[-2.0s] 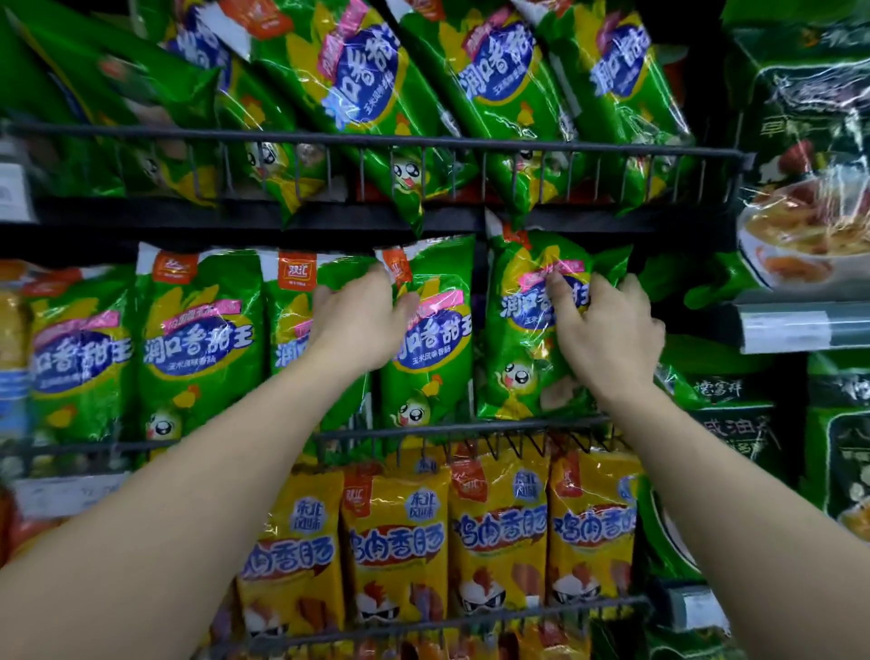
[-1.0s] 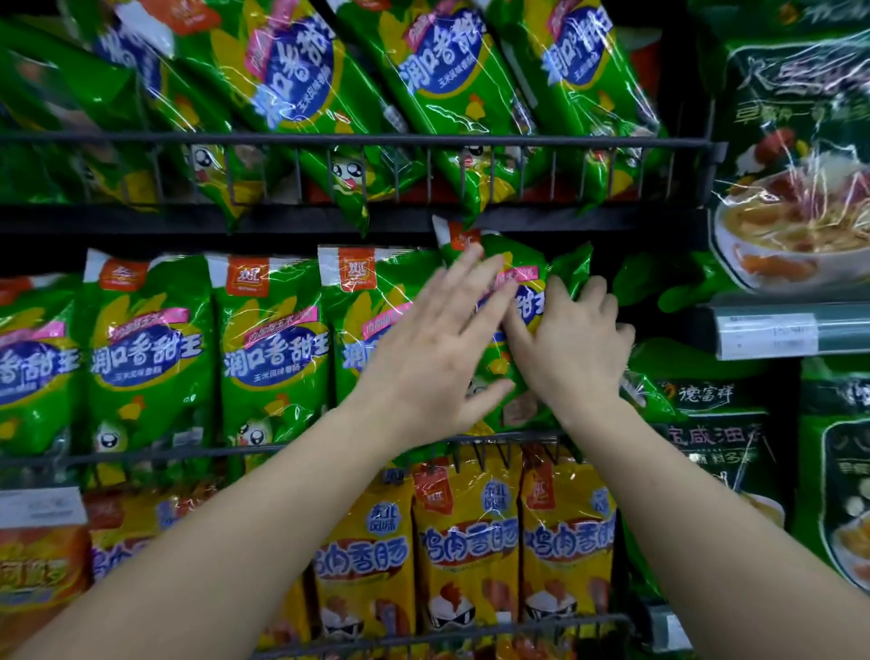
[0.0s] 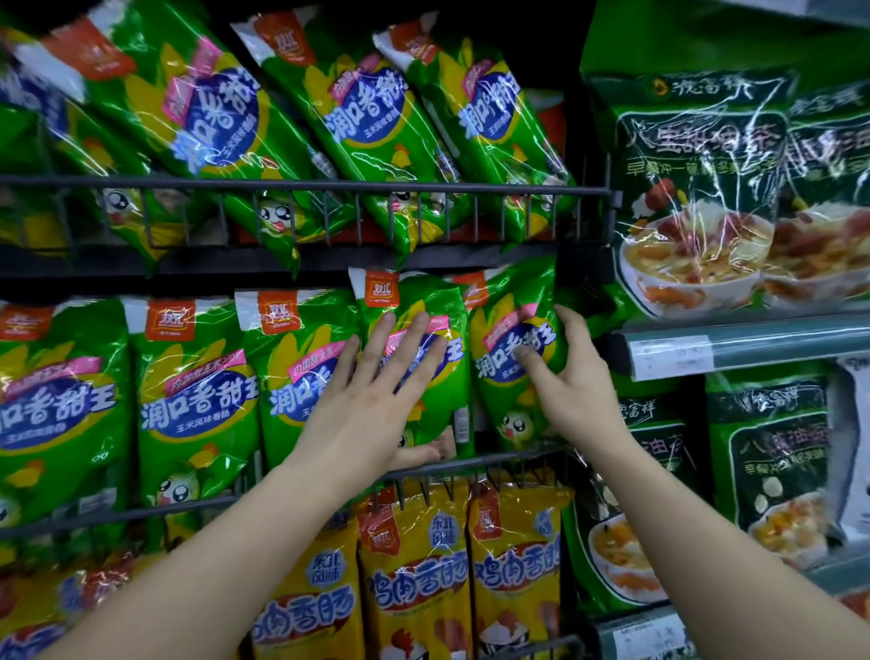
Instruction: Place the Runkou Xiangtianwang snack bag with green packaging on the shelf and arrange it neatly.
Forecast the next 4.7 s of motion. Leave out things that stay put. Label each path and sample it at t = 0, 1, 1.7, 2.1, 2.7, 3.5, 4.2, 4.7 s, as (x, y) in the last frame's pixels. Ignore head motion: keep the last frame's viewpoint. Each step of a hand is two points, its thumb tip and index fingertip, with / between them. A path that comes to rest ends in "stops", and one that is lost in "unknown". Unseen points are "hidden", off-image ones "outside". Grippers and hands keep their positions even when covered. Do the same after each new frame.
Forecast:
green Runkou Xiangtianwang snack bag: (416, 367) (417, 385) (422, 388) stops
green Runkou Xiangtianwang snack bag: (517, 354) (516, 363) (522, 375) (516, 385) stops
green Runkou Xiangtianwang snack bag: (492, 122) (492, 122) (492, 122) (492, 122) (485, 126) (526, 130) (525, 120) (524, 134)
green Runkou Xiangtianwang snack bag: (372, 125) (372, 125) (372, 125) (372, 125) (386, 134) (433, 132) (428, 114) (422, 131)
left hand: (445, 451)/(436, 335) (452, 437)/(442, 362) (445, 421)/(439, 359) (408, 253)/(396, 208) (424, 159)/(375, 72) (440, 169)/(462, 60) (424, 145)/(472, 40) (420, 180)/(452, 60)
right hand: (518, 344)/(550, 302) (524, 347)/(553, 326) (524, 375)/(561, 322) (534, 216)/(550, 175) (463, 142)/(484, 69) (502, 113)/(549, 75) (504, 98)/(553, 73) (493, 135)/(549, 82)

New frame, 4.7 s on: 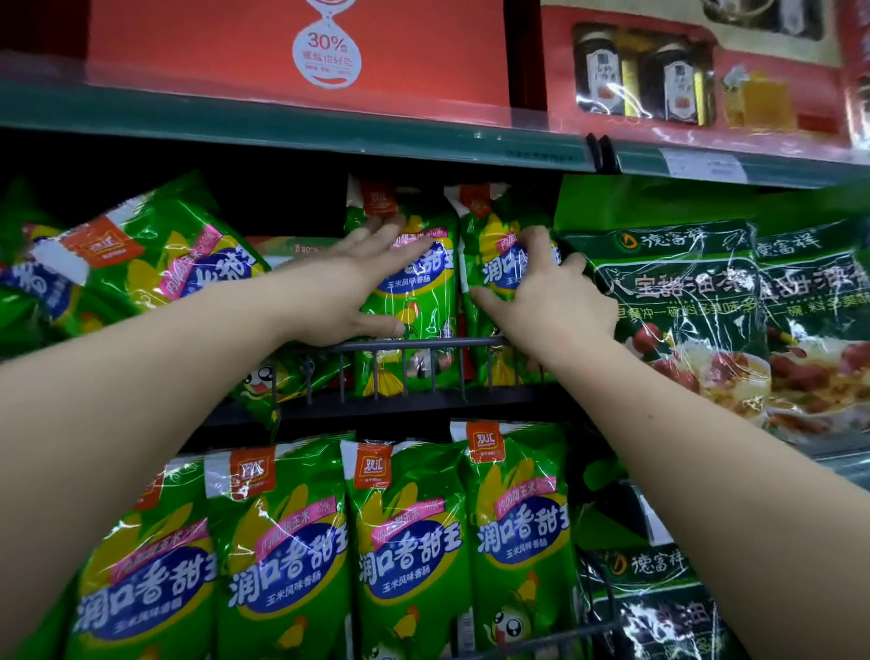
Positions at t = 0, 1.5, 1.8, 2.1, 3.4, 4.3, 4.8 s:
green Runkou Xiangtianwang snack bag: (197, 279) (197, 279) (197, 279) (205, 286) (280, 264) (290, 288) (269, 286)
green Runkou Xiangtianwang snack bag: (38, 283) (38, 283) (38, 283) (38, 283) (123, 301) (155, 294) (154, 292)
left hand: (406, 330)/(434, 229) (293, 319)/(277, 280) (122, 328)/(91, 282) (7, 331)/outside (157, 330)/(119, 206) (173, 328)/(191, 203) (176, 329)/(192, 206)
right hand: (476, 286)/(526, 239) (457, 326)/(483, 300) (297, 314)/(322, 260) (190, 307)/(222, 222) (263, 214)/(316, 160) (260, 243)/(334, 211) (246, 264)/(284, 222)

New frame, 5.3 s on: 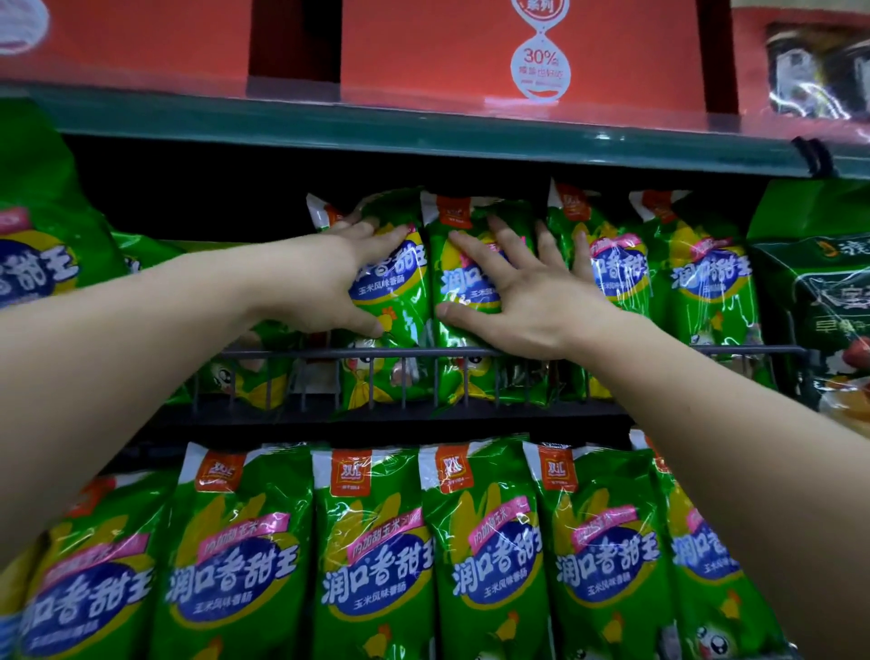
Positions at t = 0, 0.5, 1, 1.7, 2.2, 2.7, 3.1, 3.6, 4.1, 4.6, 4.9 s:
green Runkou Xiangtianwang snack bag: (383, 297) (377, 297) (377, 297) (379, 274) (375, 291) (376, 293) (383, 295) (378, 296) (368, 285) stops
green Runkou Xiangtianwang snack bag: (211, 320) (211, 320) (211, 320) (211, 320) (211, 320) (211, 320) (211, 320) (211, 320) (211, 320) (211, 320) (165, 323)
green Runkou Xiangtianwang snack bag: (34, 238) (34, 238) (34, 238) (34, 238) (34, 238) (34, 238) (34, 238) (34, 238) (34, 238) (34, 238) outside
left hand: (389, 328)/(409, 215) (350, 229)/(355, 193) (369, 262)/(293, 200) (372, 219)/(349, 191) (366, 249)/(339, 234) (385, 253)/(352, 248) (384, 250)/(362, 237) (388, 252)/(323, 210) (323, 312)/(275, 230) (93, 338)/(70, 255) (24, 354)/(24, 244)
right hand: (439, 302)/(452, 228) (385, 321)/(374, 240) (376, 326)/(372, 231) (379, 294)/(392, 204) (372, 305)/(379, 226) (372, 302)/(382, 228) (397, 290)/(399, 228) (398, 309)/(399, 237) (394, 314)/(397, 234) (332, 296)/(359, 247) (145, 289)/(175, 215)

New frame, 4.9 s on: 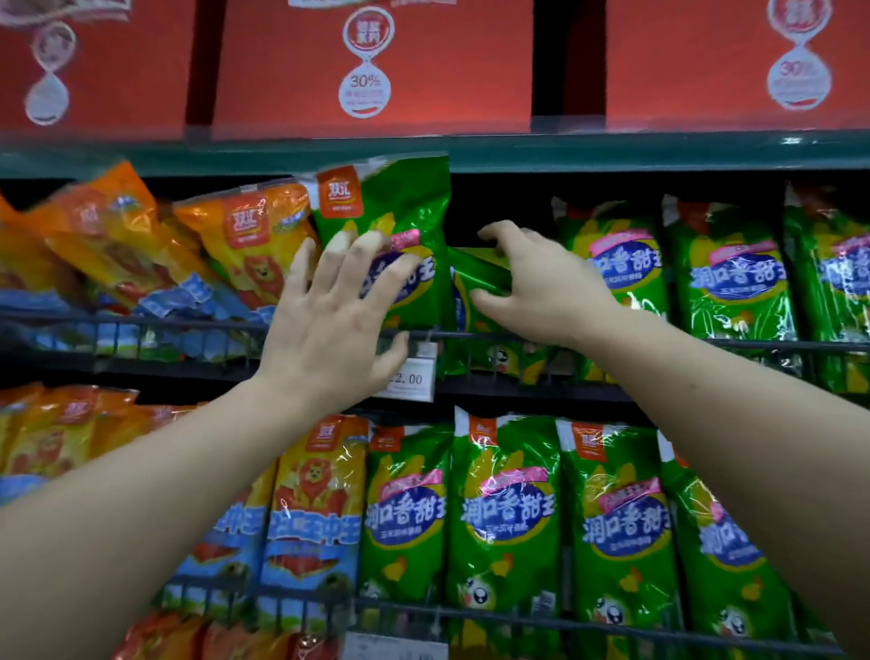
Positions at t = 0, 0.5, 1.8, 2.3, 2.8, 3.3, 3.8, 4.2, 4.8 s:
green Runkou Xiangtianwang snack bag: (492, 313) (497, 299) (512, 269) (500, 291) (506, 292) (517, 288) stops
green Runkou Xiangtianwang snack bag: (389, 252) (389, 250) (400, 266) (416, 276) (410, 272) (405, 258) (406, 258) (413, 257) (419, 272)
orange Shuanghui Wangzhongwang snack bag: (256, 259) (256, 259) (279, 266) (293, 275) (292, 272) (292, 272) (301, 273) (317, 272) (333, 284)
left hand: (401, 332)/(401, 256) (404, 308)/(401, 225) (416, 299)/(398, 219) (421, 310)/(421, 228) (382, 296)/(399, 234) (328, 298)/(335, 243) (315, 265)/(266, 201) (315, 238)/(290, 199) (315, 241)/(324, 213)
right hand: (469, 287)/(479, 231) (469, 285)/(487, 239) (515, 240)/(534, 254) (536, 267)/(540, 257) (444, 301)/(455, 275) (404, 286)/(457, 253) (407, 244)/(448, 226) (419, 234)/(454, 233) (426, 252)/(440, 252)

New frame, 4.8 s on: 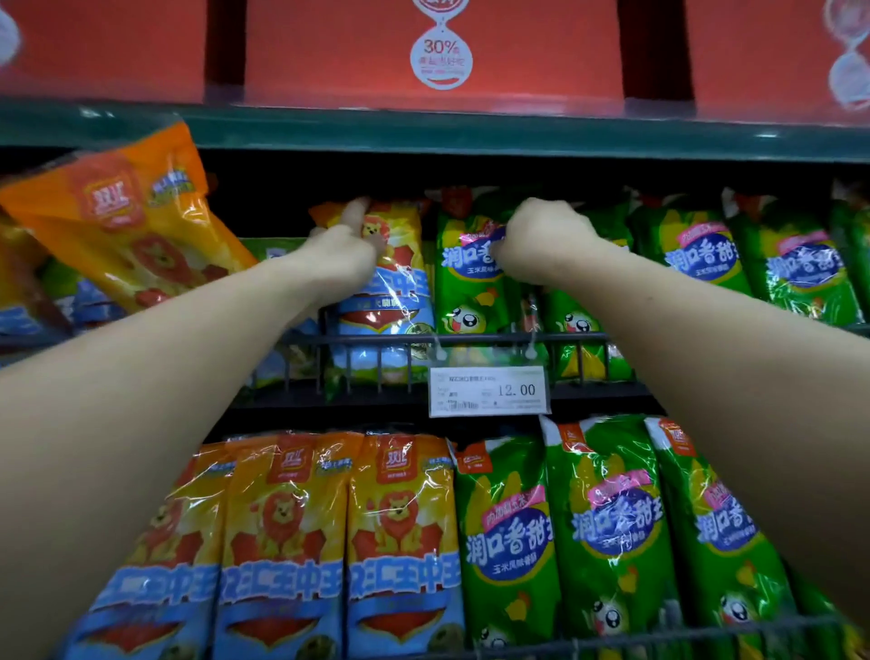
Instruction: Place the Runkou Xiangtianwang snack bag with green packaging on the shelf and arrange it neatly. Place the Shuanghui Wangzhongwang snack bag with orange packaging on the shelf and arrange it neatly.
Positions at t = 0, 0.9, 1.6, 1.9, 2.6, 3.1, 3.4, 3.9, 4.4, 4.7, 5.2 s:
green Runkou Xiangtianwang snack bag: (481, 269) (482, 278) (500, 276) stops
orange Shuanghui Wangzhongwang snack bag: (143, 245) (143, 245) (143, 245) (143, 245) (254, 260) (264, 276) (272, 274) (275, 276) (278, 280) (275, 281) (268, 276)
orange Shuanghui Wangzhongwang snack bag: (16, 279) (16, 279) (16, 279) (16, 279) (16, 279) (16, 279) (16, 279) (16, 279) (16, 279) (16, 279) (0, 264)
left hand: (381, 234)/(379, 202) (448, 283)/(416, 209) (378, 323)/(360, 260) (194, 321)/(180, 294) (167, 313)/(155, 245) (190, 306)/(174, 252) (191, 308)/(173, 254) (182, 308)/(174, 253) (124, 331)/(127, 289) outside outside
right hand: (505, 246)/(521, 246) (464, 285)/(472, 237) (395, 284)/(418, 244) (237, 272)/(257, 197) (247, 229)/(301, 262) (279, 231)/(298, 278) (263, 244)/(322, 211) (275, 283)/(280, 235) (273, 280)/(290, 232) (274, 283)/(302, 256) outside

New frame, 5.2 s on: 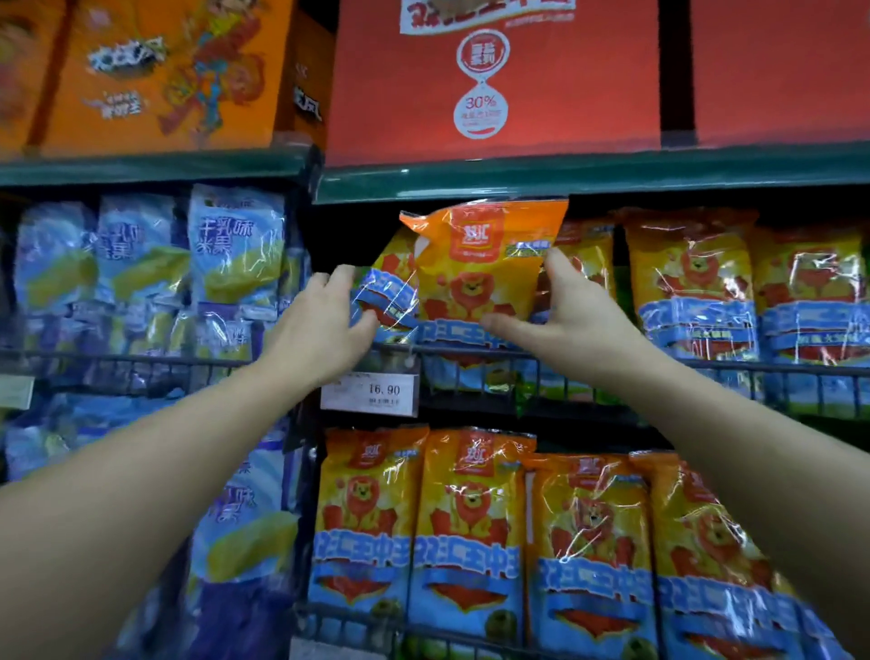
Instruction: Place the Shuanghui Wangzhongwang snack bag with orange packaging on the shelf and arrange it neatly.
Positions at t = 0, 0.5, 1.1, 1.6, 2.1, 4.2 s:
left hand: (374, 307)/(354, 273) (405, 276)/(379, 279) (373, 276)/(353, 281) (366, 290)/(348, 285) (353, 278)/(341, 248) unknown
right hand: (479, 313)/(509, 270) (491, 270)/(519, 256) (482, 251)/(526, 256) (475, 245)/(521, 248) (472, 261)/(528, 219) (470, 320)/(489, 265)

